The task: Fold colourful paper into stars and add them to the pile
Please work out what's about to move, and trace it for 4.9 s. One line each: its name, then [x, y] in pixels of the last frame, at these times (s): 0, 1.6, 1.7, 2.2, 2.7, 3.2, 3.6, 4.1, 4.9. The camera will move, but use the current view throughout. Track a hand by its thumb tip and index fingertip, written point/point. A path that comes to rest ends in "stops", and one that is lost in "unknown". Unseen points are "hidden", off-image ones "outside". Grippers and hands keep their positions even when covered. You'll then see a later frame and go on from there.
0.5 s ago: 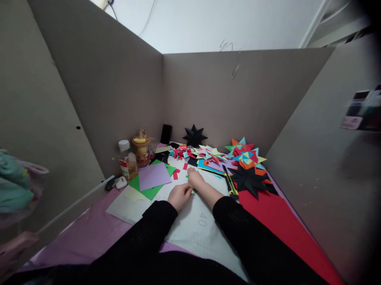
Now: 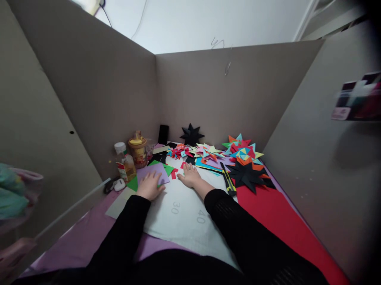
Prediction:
light purple paper sheet: [153, 173] [163, 173] [176, 160] [208, 175] [204, 178] [198, 182] [196, 183] [194, 184] [198, 178]
folded green paper piece: hidden hidden [191, 173] [192, 168] [182, 166] [162, 162] stops
left hand: [164, 187]/[162, 174] [161, 187]/[156, 171] [160, 186]/[155, 171] [189, 174]/[190, 170] [178, 162]/[177, 164] [190, 199]/[195, 187] [186, 186]/[180, 193] [181, 186]/[177, 186] [181, 180]/[178, 179]
right hand: [177, 175]/[184, 165] [177, 169]/[175, 169] [190, 156]/[187, 157] [216, 187]/[212, 187] [215, 188]/[211, 188] [208, 195]/[204, 193] [209, 192]/[207, 192] [207, 186]/[209, 181] [206, 184]/[206, 184]

